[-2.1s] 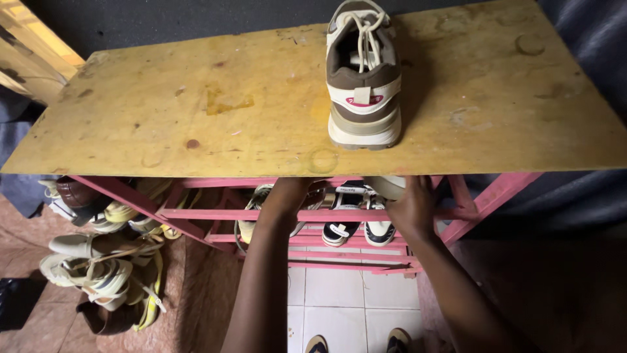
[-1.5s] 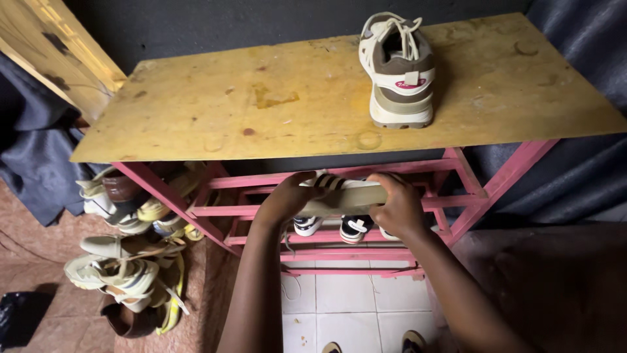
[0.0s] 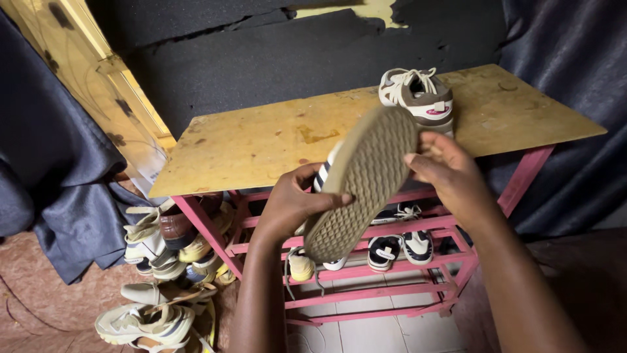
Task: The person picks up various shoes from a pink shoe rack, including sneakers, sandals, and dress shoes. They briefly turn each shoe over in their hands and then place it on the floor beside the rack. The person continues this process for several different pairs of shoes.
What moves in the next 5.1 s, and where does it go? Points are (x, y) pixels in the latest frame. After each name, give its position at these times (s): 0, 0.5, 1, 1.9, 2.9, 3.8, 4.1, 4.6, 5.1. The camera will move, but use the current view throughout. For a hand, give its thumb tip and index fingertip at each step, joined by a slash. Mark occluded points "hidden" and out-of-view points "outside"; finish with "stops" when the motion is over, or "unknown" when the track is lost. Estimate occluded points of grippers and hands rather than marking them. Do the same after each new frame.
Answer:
white sneaker with black stripes: (359, 182) (350, 123) (363, 108) (349, 140) (372, 148) (377, 160) (354, 164) (279, 177) (246, 190)
left hand: (346, 205)/(339, 174) (333, 137)/(336, 130) (345, 123)/(353, 119) (310, 132)/(327, 129) (328, 126)/(358, 123) (335, 128)/(340, 138) (305, 128)/(322, 138) (235, 149)/(267, 152) (192, 168)/(231, 165)
right hand: (409, 154)/(404, 142) (395, 141)/(380, 146) (413, 134)/(388, 132) (405, 149)/(403, 150) (406, 165)/(393, 126) (416, 165)/(397, 131) (387, 163)/(371, 134) (316, 178)/(306, 165) (288, 203)/(279, 191)

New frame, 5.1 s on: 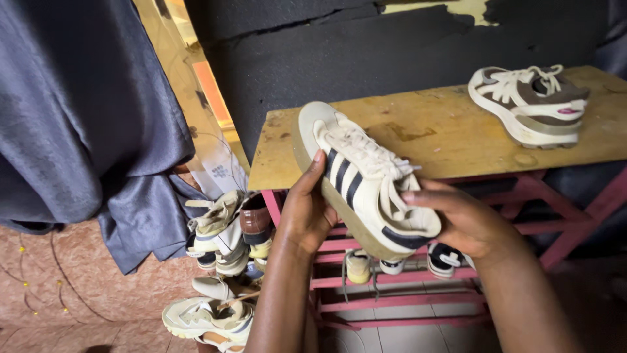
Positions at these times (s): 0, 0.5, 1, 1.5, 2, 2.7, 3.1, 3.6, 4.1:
white sneaker with black stripes: (362, 181) (386, 193) (417, 207) (404, 202) (425, 203) (454, 211) (455, 210) (444, 217) (373, 231)
left hand: (318, 153)/(344, 153) (327, 164)/(347, 172) (361, 185)/(374, 189) (350, 197)/(357, 207) (336, 198)/(344, 209) (360, 215)/(363, 223) (359, 211)/(365, 213) (348, 226)/(351, 227) (289, 240)/(293, 238)
right hand: (411, 197)/(389, 185) (437, 193)/(416, 190) (481, 202)/(448, 191) (506, 210)/(460, 208) (519, 201)/(491, 197) (546, 187)/(520, 182) (558, 189)/(530, 182) (537, 188)/(508, 185) (450, 204)/(432, 191)

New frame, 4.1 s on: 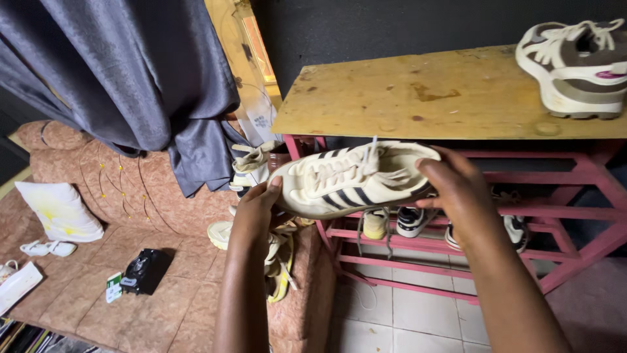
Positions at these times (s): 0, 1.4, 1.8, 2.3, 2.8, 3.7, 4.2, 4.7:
white sneaker with black stripes: (351, 180) (225, 224) (216, 231) (221, 250) (225, 250) (226, 259) (201, 218) (215, 163)
left hand: (276, 178)/(284, 180) (216, 210)/(226, 189) (221, 225)/(226, 178) (220, 233)/(230, 194) (222, 242)/(228, 200) (226, 239)/(220, 209) (187, 209)/(158, 197) (186, 166)/(180, 180)
right hand: (424, 161)/(417, 149) (226, 197)/(251, 171) (217, 208)/(235, 177) (211, 230)/(222, 196) (222, 243)/(244, 203) (251, 236)/(270, 218) (253, 233)/(271, 217) (262, 198)/(274, 185)

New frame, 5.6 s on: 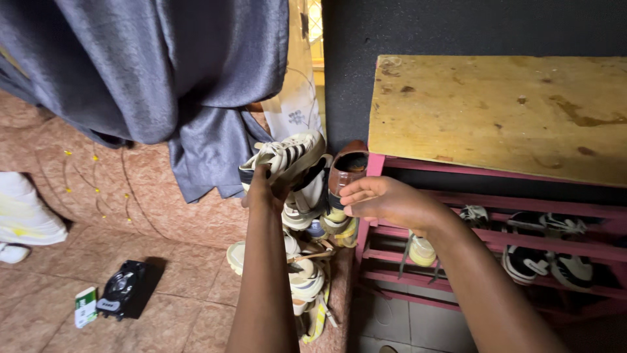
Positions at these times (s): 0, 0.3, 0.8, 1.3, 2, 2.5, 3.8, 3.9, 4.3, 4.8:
white sneaker with black stripes: (286, 160) (295, 164) (296, 166) (294, 166) (298, 167) (299, 168) (306, 174) stops
left hand: (266, 165)/(261, 182) (280, 167)/(267, 191) (282, 171)/(252, 180) (296, 173)/(261, 182) (282, 174)/(265, 173) (276, 173)/(273, 168) (312, 198)/(319, 196) (334, 192)/(341, 192) (504, 174)/(508, 174) (584, 172)/(580, 171)
right hand: (348, 210)/(340, 196) (352, 205)/(344, 194) (356, 200)/(347, 190) (352, 194)/(344, 187) (359, 180)/(367, 159) (360, 182)/(364, 162) (427, 237)/(404, 218) (453, 239)/(428, 218) outside/(622, 204) outside

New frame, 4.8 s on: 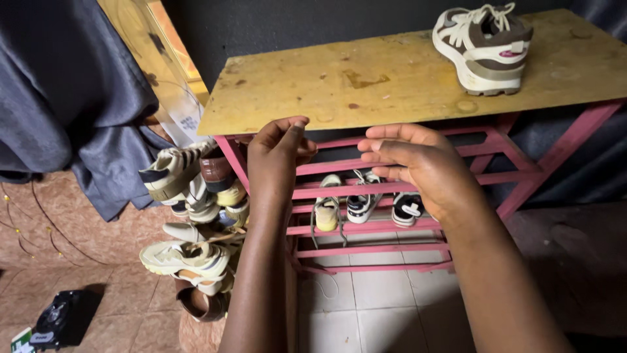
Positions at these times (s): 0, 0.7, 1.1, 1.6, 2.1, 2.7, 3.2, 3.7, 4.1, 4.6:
brown and cream chunky sneaker: (483, 48) (483, 48) (483, 48) (483, 48) (483, 48) (493, 39) (489, 49) (479, 47) (479, 50) (387, 77)
left hand: (297, 124)/(306, 124) (254, 105)/(264, 104) (251, 99)/(261, 98) (284, 86)/(293, 88) (340, 71)/(345, 74) (359, 70)/(366, 71) (378, 71)/(383, 74) (391, 67)/(393, 73) (386, 66)/(387, 71) (379, 62)/(367, 43)
right hand: (381, 144)/(371, 137) (320, 116)/(318, 110) (324, 117)/(321, 110) (362, 101)/(356, 88) (437, 60)/(428, 49) (479, 62)/(479, 48) (492, 73)/(518, 35) (490, 71)/(502, 52) (490, 74)/(502, 51) (414, 91)/(418, 71)

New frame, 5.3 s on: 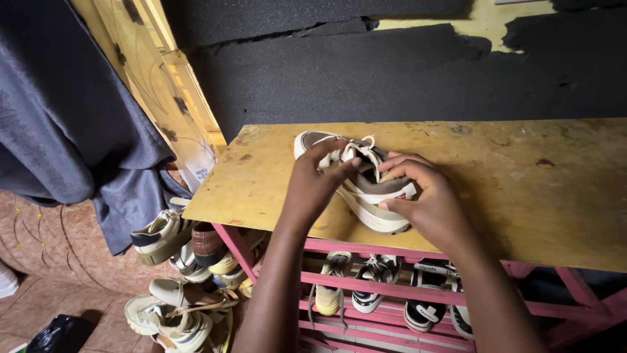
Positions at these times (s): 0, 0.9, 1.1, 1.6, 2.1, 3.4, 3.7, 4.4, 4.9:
left hand: (356, 163)/(349, 148) (359, 167)/(363, 143) (362, 165)/(359, 146) (335, 146)/(333, 153) (330, 157)/(325, 133) (332, 159)/(333, 149) (334, 162)/(336, 155) (331, 156)/(329, 142) (329, 163)/(331, 151)
right hand: (379, 206)/(382, 184) (389, 173)/(391, 167) (394, 174)/(389, 165) (392, 183)/(387, 174) (390, 185)/(381, 182) (376, 170)/(380, 150) (379, 170)/(370, 161) (391, 163)/(382, 158) (393, 164)/(381, 160)

